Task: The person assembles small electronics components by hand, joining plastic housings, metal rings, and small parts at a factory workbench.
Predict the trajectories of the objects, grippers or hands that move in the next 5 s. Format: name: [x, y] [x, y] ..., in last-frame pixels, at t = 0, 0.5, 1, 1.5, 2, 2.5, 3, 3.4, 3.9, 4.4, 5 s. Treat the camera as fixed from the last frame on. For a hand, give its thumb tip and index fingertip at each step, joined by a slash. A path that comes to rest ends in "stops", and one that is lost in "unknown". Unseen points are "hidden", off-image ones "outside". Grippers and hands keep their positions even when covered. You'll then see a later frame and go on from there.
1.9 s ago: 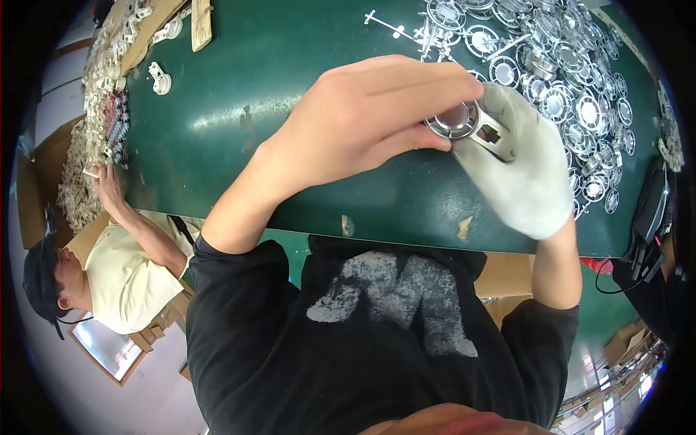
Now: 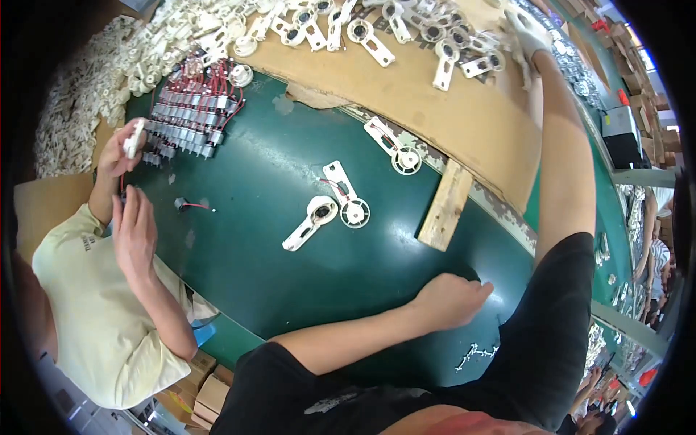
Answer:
bunch of white fan housings: [446, 33] [450, 32] [374, 159] [372, 174] [372, 174] [345, 175] [336, 183] [349, 175] [335, 232] [366, 248] [366, 248]
white plastic fan housing: hidden hidden hidden hidden hidden hidden hidden hidden hidden [511, 363] [460, 378]
left hand: [482, 303]/[480, 301] [481, 311]/[486, 303] [490, 294]/[481, 294] [489, 318]/[491, 314] [487, 301]/[486, 298] [486, 293]/[479, 291] [480, 289]/[477, 288] [490, 284]/[490, 281] [481, 294]/[484, 286] [485, 335]/[491, 333] [506, 358]/[523, 356]
right hand: [526, 16]/[533, 12] outside [359, 120]/[361, 80] outside outside [356, 121]/[364, 92] [412, 20]/[411, 10] [396, 94]/[394, 72] [440, 179]/[431, 154] [515, 366]/[524, 355] [462, 383]/[470, 370]

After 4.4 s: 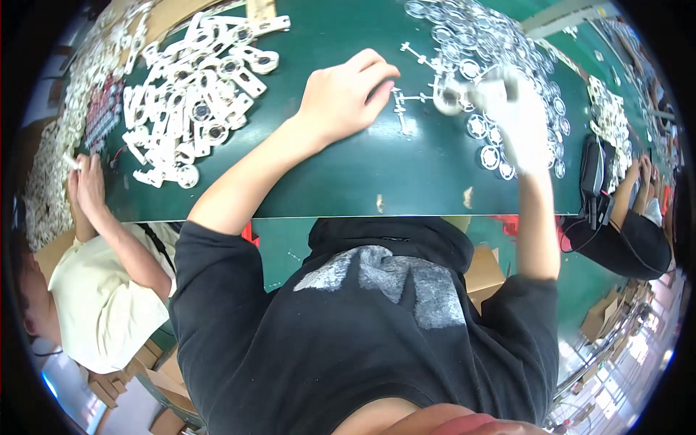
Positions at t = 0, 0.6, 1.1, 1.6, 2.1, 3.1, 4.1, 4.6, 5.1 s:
bunch of white fan housings: [194, 96] [194, 96] [194, 96] [194, 96] [194, 96] [194, 96] [270, 88] [286, 86] [280, 78]
white plastic fan housing: [465, 98] [435, 173] [476, 117] [467, 132] [472, 130] [447, 18] hidden hidden hidden
chrome ring cover: hidden hidden [464, 108] [458, 121] [457, 117] [424, 8] hidden hidden hidden
left hand: [392, 86]/[396, 79] [470, 112]/[489, 95] [452, 123]/[474, 91] [453, 132]/[469, 102] [452, 138]/[466, 99] [424, 3]/[417, 2] [309, 110]/[282, 74] [314, 105]/[299, 69] [355, 103]/[336, 78]
right hand: [467, 92]/[476, 83] [445, 178]/[437, 153] [460, 119]/[466, 104] [453, 136]/[459, 111] [461, 141]/[464, 112] [482, 122]/[479, 92] [649, 280]/[664, 261] unknown

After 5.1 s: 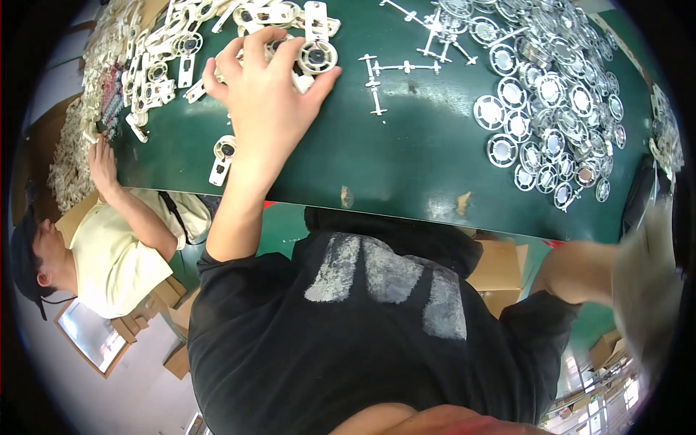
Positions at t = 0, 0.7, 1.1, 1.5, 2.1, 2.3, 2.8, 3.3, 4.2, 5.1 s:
bunch of white fan housings: [245, 54] [224, 54] stops
white plastic fan housing: [316, 39] [549, 61] [539, 68] [541, 75] [499, 111] [499, 117] [475, 102] hidden hidden hidden
chrome ring cover: [488, 113] [487, 116] [482, 100] [473, 99] [477, 84] [475, 94] [452, 100] hidden hidden hidden
white plastic fan housing: hidden hidden hidden hidden hidden hidden hidden outside [532, 46] [492, 89]
chrome ring cover: hidden hidden hidden hidden hidden hidden hidden hidden outside [469, 67]
left hand: [330, 72]/[301, 46] [465, 129]/[500, 102] [451, 115]/[483, 91] [468, 122]/[493, 77] [469, 110]/[477, 81] [459, 115]/[492, 62] [479, 116]/[496, 87] outside outside [464, 89]/[486, 38]
right hand: [624, 350]/[631, 379] [536, 60]/[548, 33] [524, 72]/[534, 46] [522, 76]/[532, 49] [488, 117]/[497, 75] [476, 121]/[480, 90] [455, 119]/[459, 96] [475, 91]/[478, 56] [527, 54]/[540, 46] [477, 105]/[481, 75]

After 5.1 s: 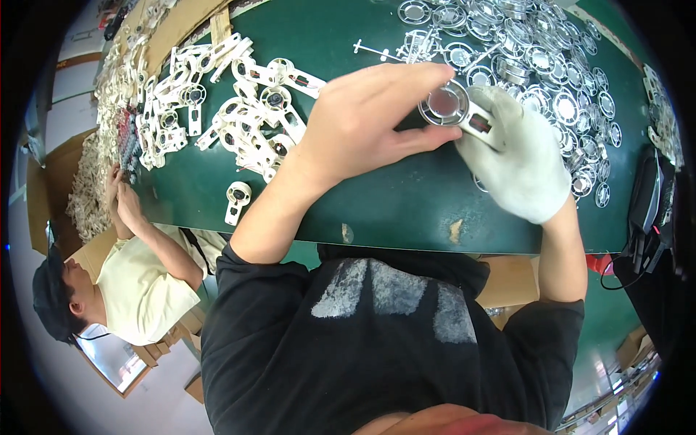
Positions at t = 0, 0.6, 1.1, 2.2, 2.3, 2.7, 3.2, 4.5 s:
chrome ring cover: [443, 102] [437, 117] hidden hidden hidden hidden hidden hidden
white plastic fan housing: [296, 78] [296, 78] [296, 78] [537, 76] [550, 83] [479, 109] [465, 141] hidden
chrome ring cover: hidden hidden hidden [487, 173] [487, 173] [441, 111] [437, 133] hidden
white plastic fan housing: hidden hidden hidden [304, 80] [304, 80] [304, 80] [304, 80] [361, 73]
left hand: [442, 123]/[452, 72] [463, 131]/[477, 101] [283, 38]/[283, 14] [467, 159]/[477, 107] [476, 186]/[492, 136] [452, 140]/[454, 78] [451, 166]/[447, 105] [336, 53]/[328, 52]
right hand: [457, 136]/[460, 104] [441, 134]/[453, 105] [459, 109]/[460, 69] [504, 62]/[504, 51] [519, 63]/[520, 48] [470, 118]/[473, 105] [462, 147]/[444, 162] [439, 117]/[449, 64]

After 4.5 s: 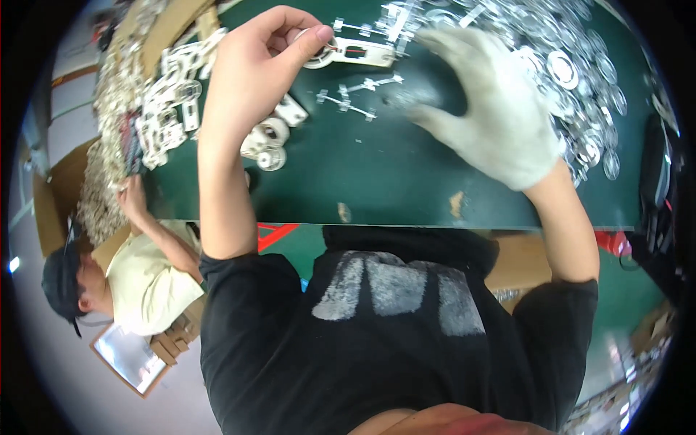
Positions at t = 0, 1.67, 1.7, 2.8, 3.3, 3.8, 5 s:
white plastic fan housing: [339, 50] [452, 95] [451, 94] [417, 78] hidden hidden hidden
chrome ring cover: hidden [424, 88] [424, 86] [396, 72] hidden hidden hidden
white plastic fan housing: [271, 98] [271, 98] [271, 98] [271, 98] [279, 96] [397, 53] [497, 35]
left hand: [314, 35]/[307, 35] [414, 106]/[420, 55] [419, 108]/[422, 55] [406, 51]/[410, 34] [275, 82]/[257, 66] [384, 40]/[369, 17] [326, 60]/[327, 41]
right hand: [423, 85]/[424, 28] [467, 100]/[457, 78] [465, 103]/[454, 81] [415, 109]/[423, 79] [443, 84]/[437, 53] [415, 111]/[411, 40] [468, 47]/[471, 25]

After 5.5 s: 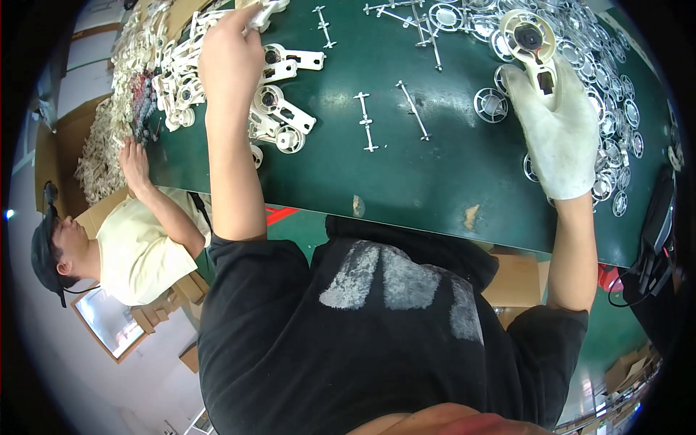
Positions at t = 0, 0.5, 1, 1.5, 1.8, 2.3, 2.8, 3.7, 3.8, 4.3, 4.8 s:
white plastic fan housing: [538, 63] [549, 58] [529, 72] [536, 73] [497, 108] [497, 114] [500, 122] [501, 147] [502, 152] [486, 106] [483, 111]
chrome ring cover: [490, 104] [490, 108] [463, 59] [460, 60] [478, 99] [473, 94] [476, 104] [480, 122] [481, 127] [476, 118] [472, 120]
white plastic fan housing: [264, 12] [285, 10] stops
left hand: [245, 32]/[255, 5] [480, 125]/[487, 88] [444, 63]/[434, 47] [461, 63]/[458, 50] [476, 90]/[489, 81] [465, 128]/[485, 68] [464, 134]/[497, 82] [458, 156]/[500, 101] [455, 156]/[501, 105] [483, 134]/[497, 90] [490, 133]/[504, 96]
right hand: [508, 70]/[518, 47] [523, 68]/[536, 50] [513, 82]/[522, 60] [516, 80]/[526, 57] [493, 113]/[488, 91] [486, 121]/[481, 96] [480, 126]/[480, 102] [519, 78]/[472, 136] [519, 82]/[474, 132] [460, 129]/[461, 118] [453, 138]/[465, 109]

